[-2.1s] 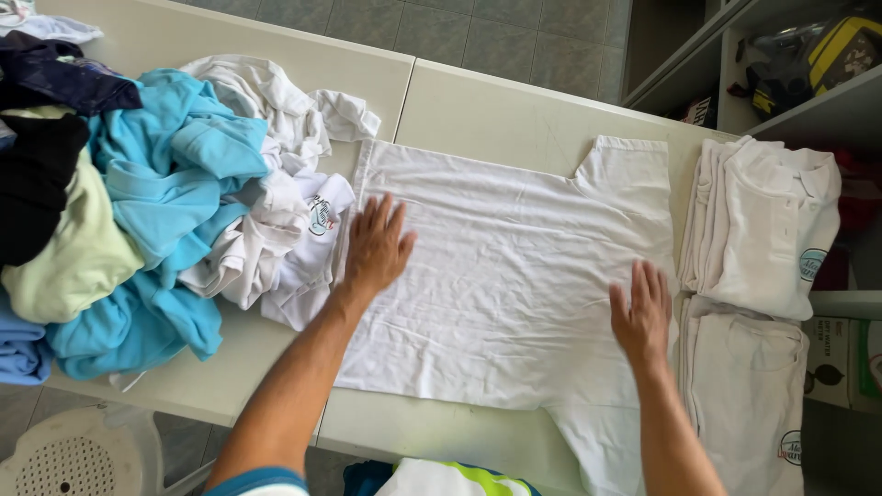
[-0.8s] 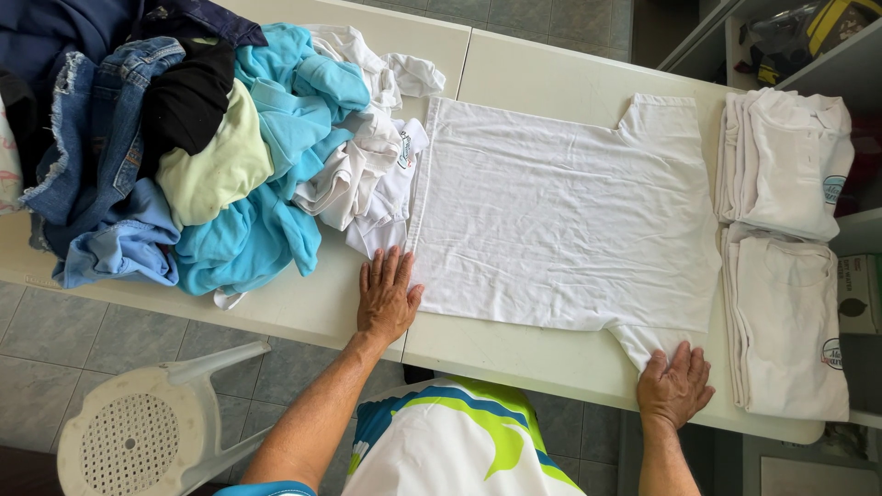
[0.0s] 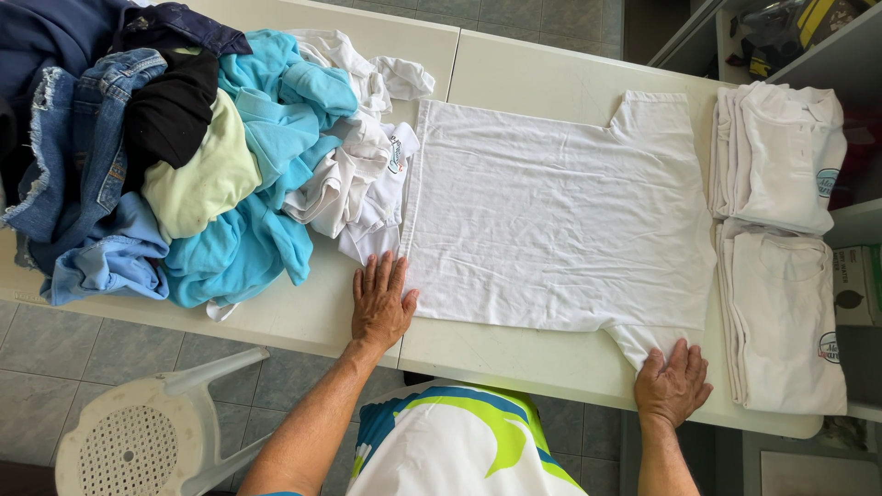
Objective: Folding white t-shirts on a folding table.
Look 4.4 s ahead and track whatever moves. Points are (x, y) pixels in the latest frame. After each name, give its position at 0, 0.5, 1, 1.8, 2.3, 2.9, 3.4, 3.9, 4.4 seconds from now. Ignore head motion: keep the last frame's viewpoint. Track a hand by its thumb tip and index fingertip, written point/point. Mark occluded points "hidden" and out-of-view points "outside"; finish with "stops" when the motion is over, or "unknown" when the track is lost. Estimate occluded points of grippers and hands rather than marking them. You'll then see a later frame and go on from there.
left hand: (416, 293)/(402, 258) (415, 292)/(401, 257) (414, 293)/(400, 258) (466, 239)/(461, 218) (465, 164)/(453, 131) (440, 258)/(429, 225) (420, 280)/(411, 246) stops
right hand: (654, 351)/(683, 340) (653, 351)/(683, 340) (653, 349)/(681, 338) (667, 280)/(688, 263) (629, 185)/(649, 165) (645, 326)/(673, 310) (647, 354)/(678, 344) stops

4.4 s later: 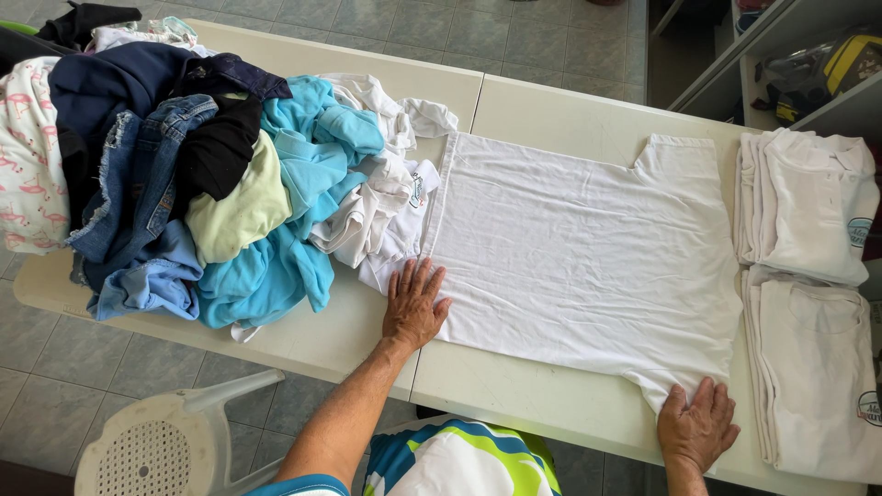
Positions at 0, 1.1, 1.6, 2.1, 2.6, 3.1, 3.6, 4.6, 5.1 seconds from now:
white t-shirt with logo: (582, 262) (582, 262) (592, 256) (584, 274) (580, 260) (562, 251) (562, 253) (584, 297) (568, 305)
left hand: (448, 301)/(441, 267) (453, 300)/(448, 267) (432, 341)/(433, 313) (420, 339)/(420, 332) (433, 245)/(429, 240) (646, 305)/(664, 302) (623, 306)/(631, 300) (492, 317)/(486, 284) (450, 223)/(451, 212)
right hand: (676, 388)/(710, 379) (676, 382)/(710, 373) (699, 426)/(743, 423) (731, 442)/(730, 437) (728, 299)/(724, 297) (705, 297)/(698, 298) (726, 304)/(731, 296) (691, 349)/(700, 328) (692, 260)/(715, 245)

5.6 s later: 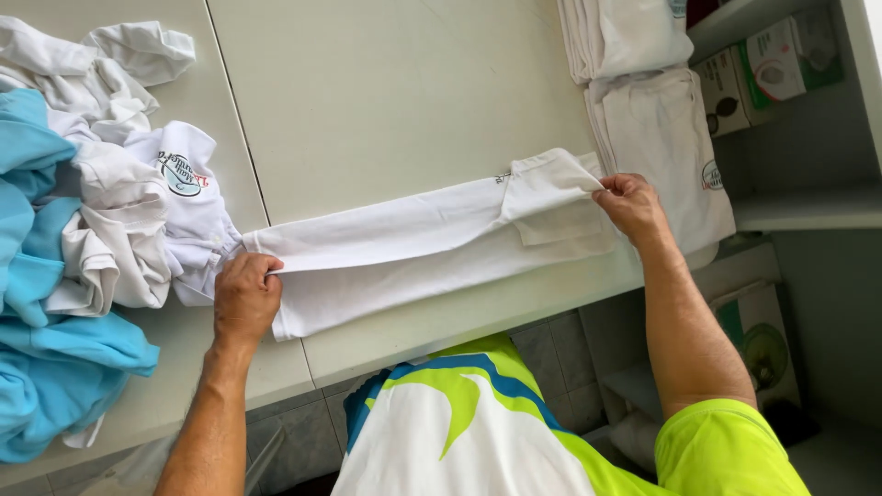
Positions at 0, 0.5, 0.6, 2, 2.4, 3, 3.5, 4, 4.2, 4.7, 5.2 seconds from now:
white t-shirt with logo: (434, 245) (425, 258) (423, 259) (434, 247) (487, 233) (486, 228) (491, 197) (436, 208) (434, 222) (452, 262) (545, 253)
left hand: (270, 273)/(274, 265) (284, 288)/(249, 283) (282, 290)/(253, 290) (311, 258)/(305, 257) (438, 248)/(430, 225) (443, 262)/(423, 220) (440, 150)/(420, 166) (474, 280)/(470, 262) (456, 282)/(440, 244) (410, 307)/(389, 284) (520, 251)/(515, 236)
right hand: (596, 188)/(600, 185) (546, 220)/(542, 202) (552, 218)/(555, 192) (500, 239)/(488, 216) (556, 198)/(548, 194) (533, 220)/(550, 184) (512, 258)/(533, 226) (513, 258)/(532, 225) (473, 254)/(481, 220) (466, 217)/(476, 185) (578, 224)/(569, 216)

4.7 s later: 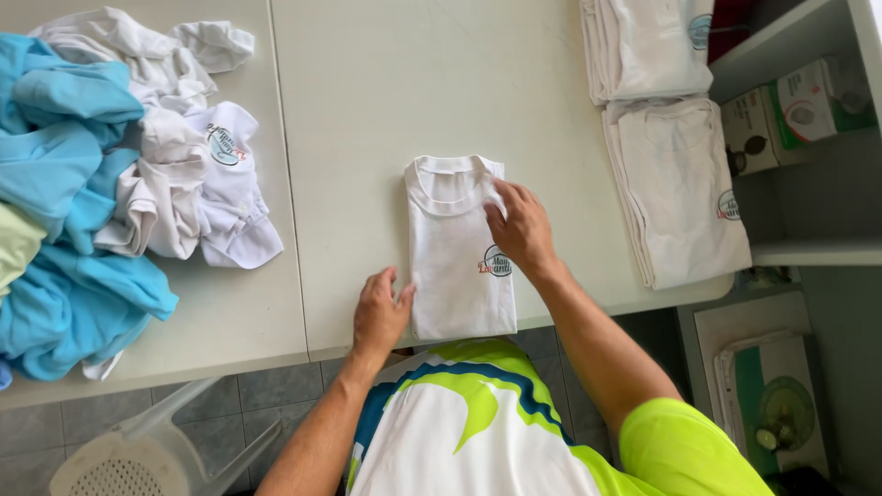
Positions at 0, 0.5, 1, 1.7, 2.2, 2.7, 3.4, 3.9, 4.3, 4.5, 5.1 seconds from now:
white t-shirt with logo: (460, 251) (596, 241) (798, 147) (725, 186) (613, 205) stops
small white t-shirt: (145, 52) (145, 52) (145, 52) (145, 52) (145, 52) (145, 52) (110, 75) (202, 109) (212, 124) (216, 109) (430, 191)
left hand: (417, 289)/(399, 267) (524, 240)/(522, 229) (692, 206)/(678, 203) (595, 275)/(590, 279) (357, 286)/(361, 286) (200, 196)/(181, 173) (195, 127)/(179, 118) (357, 212)/(341, 173) (324, 261)/(321, 253) (195, 225)/(153, 183) (259, 203)/(216, 160)
right hand: (478, 212)/(491, 182) (584, 223)/(576, 216) (750, 171)/(744, 171) (660, 172)/(681, 137) (578, 199)/(600, 178) (421, 285)/(428, 255) (420, 275)/(428, 245) (448, 222)/(440, 208) (293, 212)/(298, 208) (281, 141)/(278, 142) (458, 217)/(447, 198)

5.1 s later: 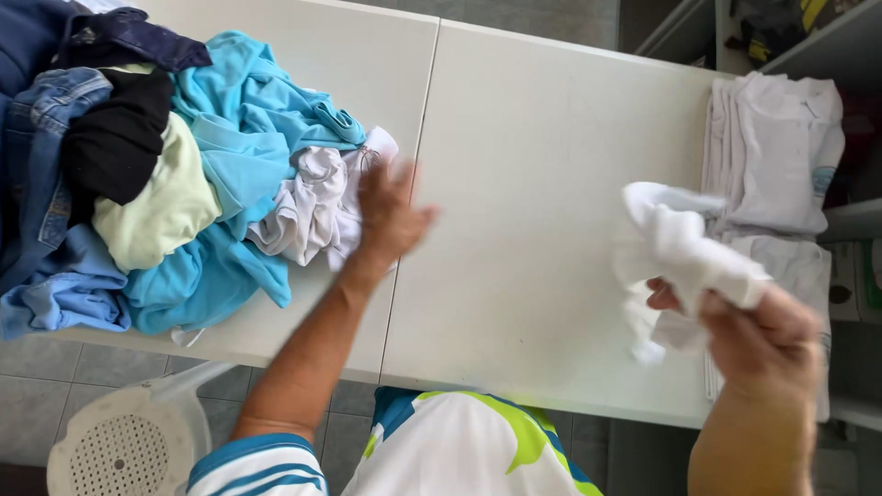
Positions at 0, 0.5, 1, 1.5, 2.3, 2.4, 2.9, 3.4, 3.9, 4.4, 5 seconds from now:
small white t-shirt: (668, 262) (594, 206) (601, 214) (680, 119) (539, 206) (536, 233) (532, 310) (560, 236) (528, 173) (541, 197) (531, 238)
left hand: (440, 217)/(419, 171) (481, 254)/(483, 225) (429, 236)/(415, 184) (452, 108)/(495, 79) (411, 267)/(396, 243) (398, 280)/(388, 263) (376, 353)/(373, 341) (391, 108)/(379, 99) (426, 256)/(421, 232) (401, 249)/(391, 241) (381, 93)/(383, 73)

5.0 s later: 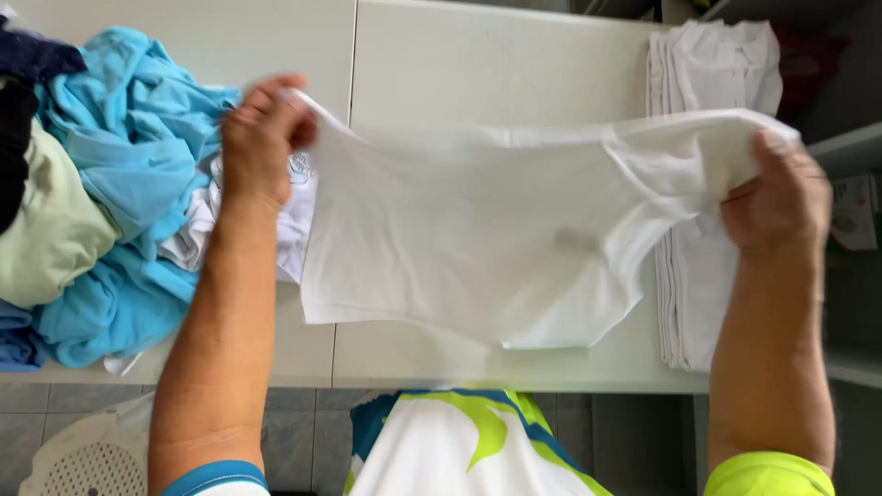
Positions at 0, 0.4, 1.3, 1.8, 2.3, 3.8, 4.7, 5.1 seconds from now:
small white t-shirt: (482, 234) (569, 100) (500, 224) (505, 225) (515, 215) (505, 254) (515, 306) (503, 311)
left hand: (296, 101)/(296, 80) (330, 160)/(329, 138) (446, 268)/(439, 230) (433, 195)/(423, 163) (389, 317)/(390, 300) (412, 292)/(404, 259) (375, 279)/(377, 271) (378, 307)/(355, 306)
right hand: (784, 149)/(765, 136) (772, 196)/(756, 178) (643, 267)/(650, 250) (595, 178)/(607, 152) (630, 317)/(655, 301) (607, 287)/(613, 268) (668, 275)/(672, 272) (646, 312)/(640, 300)

